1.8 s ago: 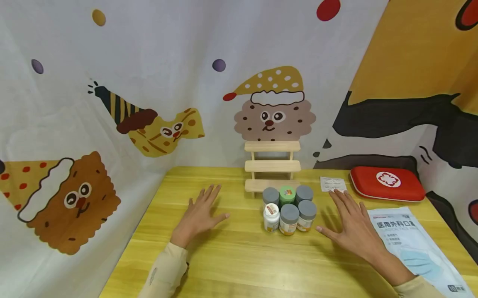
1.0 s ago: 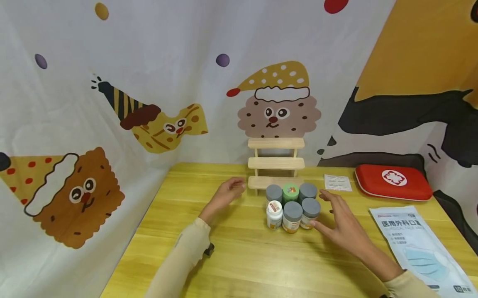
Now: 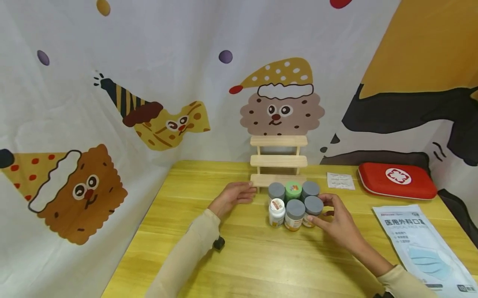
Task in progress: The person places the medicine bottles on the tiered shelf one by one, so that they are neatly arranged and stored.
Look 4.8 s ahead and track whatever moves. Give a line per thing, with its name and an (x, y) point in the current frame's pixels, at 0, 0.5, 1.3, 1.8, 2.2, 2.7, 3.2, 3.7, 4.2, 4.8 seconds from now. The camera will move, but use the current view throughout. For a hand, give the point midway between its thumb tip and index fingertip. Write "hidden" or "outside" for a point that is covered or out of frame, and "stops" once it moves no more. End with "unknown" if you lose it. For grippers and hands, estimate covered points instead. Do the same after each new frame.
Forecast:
gray-capped medicine bottle: (312, 212) (313, 212) (324, 197) (314, 176) (302, 164) (282, 152) (274, 139) (267, 131) (265, 129) (262, 127)
right hand: (316, 206) (316, 207) (327, 191) (319, 169) (306, 157) (285, 147) (277, 133) (270, 125) (269, 122) (266, 119)

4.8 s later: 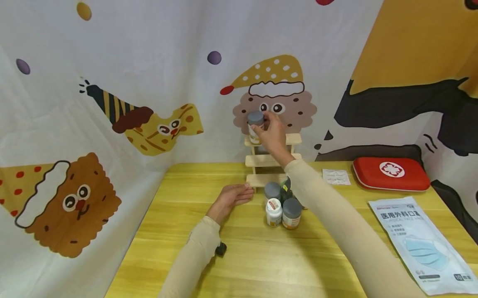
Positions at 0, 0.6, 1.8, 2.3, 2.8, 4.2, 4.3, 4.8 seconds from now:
gray-capped medicine bottle: (291, 214) (291, 214) (291, 214) (291, 214) (291, 215) (302, 200) (302, 196) (292, 170)
right hand: (258, 119) (260, 120) (286, 169) (294, 195) (294, 207) (303, 192) (304, 188) (295, 160)

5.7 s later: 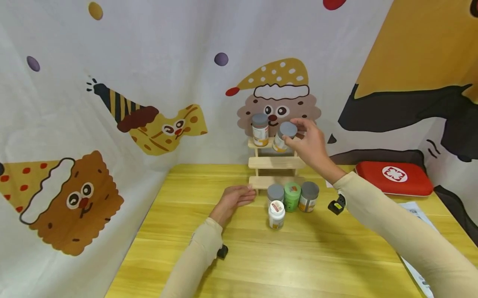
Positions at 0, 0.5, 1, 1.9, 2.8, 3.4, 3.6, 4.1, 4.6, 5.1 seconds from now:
right hand: (289, 129) (285, 122) (282, 119) (283, 119) (283, 161) (280, 208) (280, 215) stops

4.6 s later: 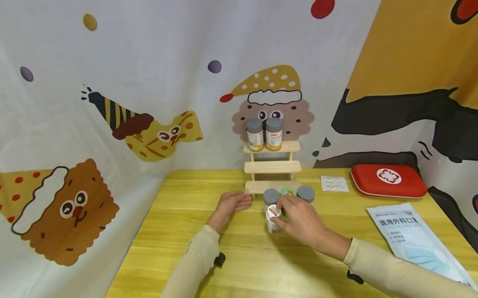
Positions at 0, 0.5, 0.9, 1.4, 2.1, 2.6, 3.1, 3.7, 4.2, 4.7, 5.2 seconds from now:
white medicine bottle: (273, 219) (274, 220) (274, 222) (278, 220) (284, 198) (289, 165) (299, 145) (296, 134) (291, 133) stops
right hand: (276, 217) (276, 216) (276, 219) (280, 216) (287, 188) (294, 154) (303, 134) (300, 123) (294, 122) stops

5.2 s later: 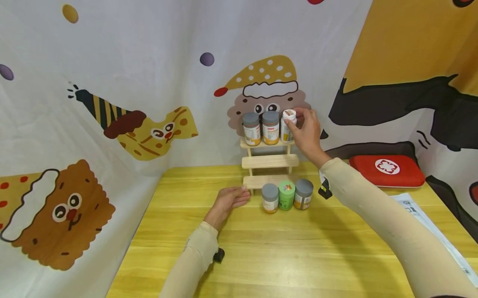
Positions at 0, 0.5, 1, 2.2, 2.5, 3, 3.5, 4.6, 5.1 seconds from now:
gray-capped medicine bottle: (302, 195) (302, 195) (302, 195) (302, 195) (303, 195) (302, 195) (302, 194) (308, 172) (299, 159)
right hand: (292, 114) (296, 114) (300, 132) (306, 177) (306, 183) (305, 188) (304, 188) (311, 164) (302, 152)

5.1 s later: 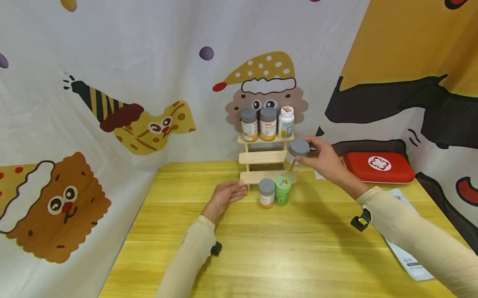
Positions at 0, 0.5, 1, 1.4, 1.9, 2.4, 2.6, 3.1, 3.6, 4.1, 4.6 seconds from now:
gray-capped medicine bottle: (296, 155) (278, 152) (262, 148) (257, 148) (252, 147) stops
right hand: (299, 148) (279, 144) (263, 141) (257, 142) (254, 141) (252, 142) (252, 142) (254, 144) (268, 159) (281, 176) (283, 183)

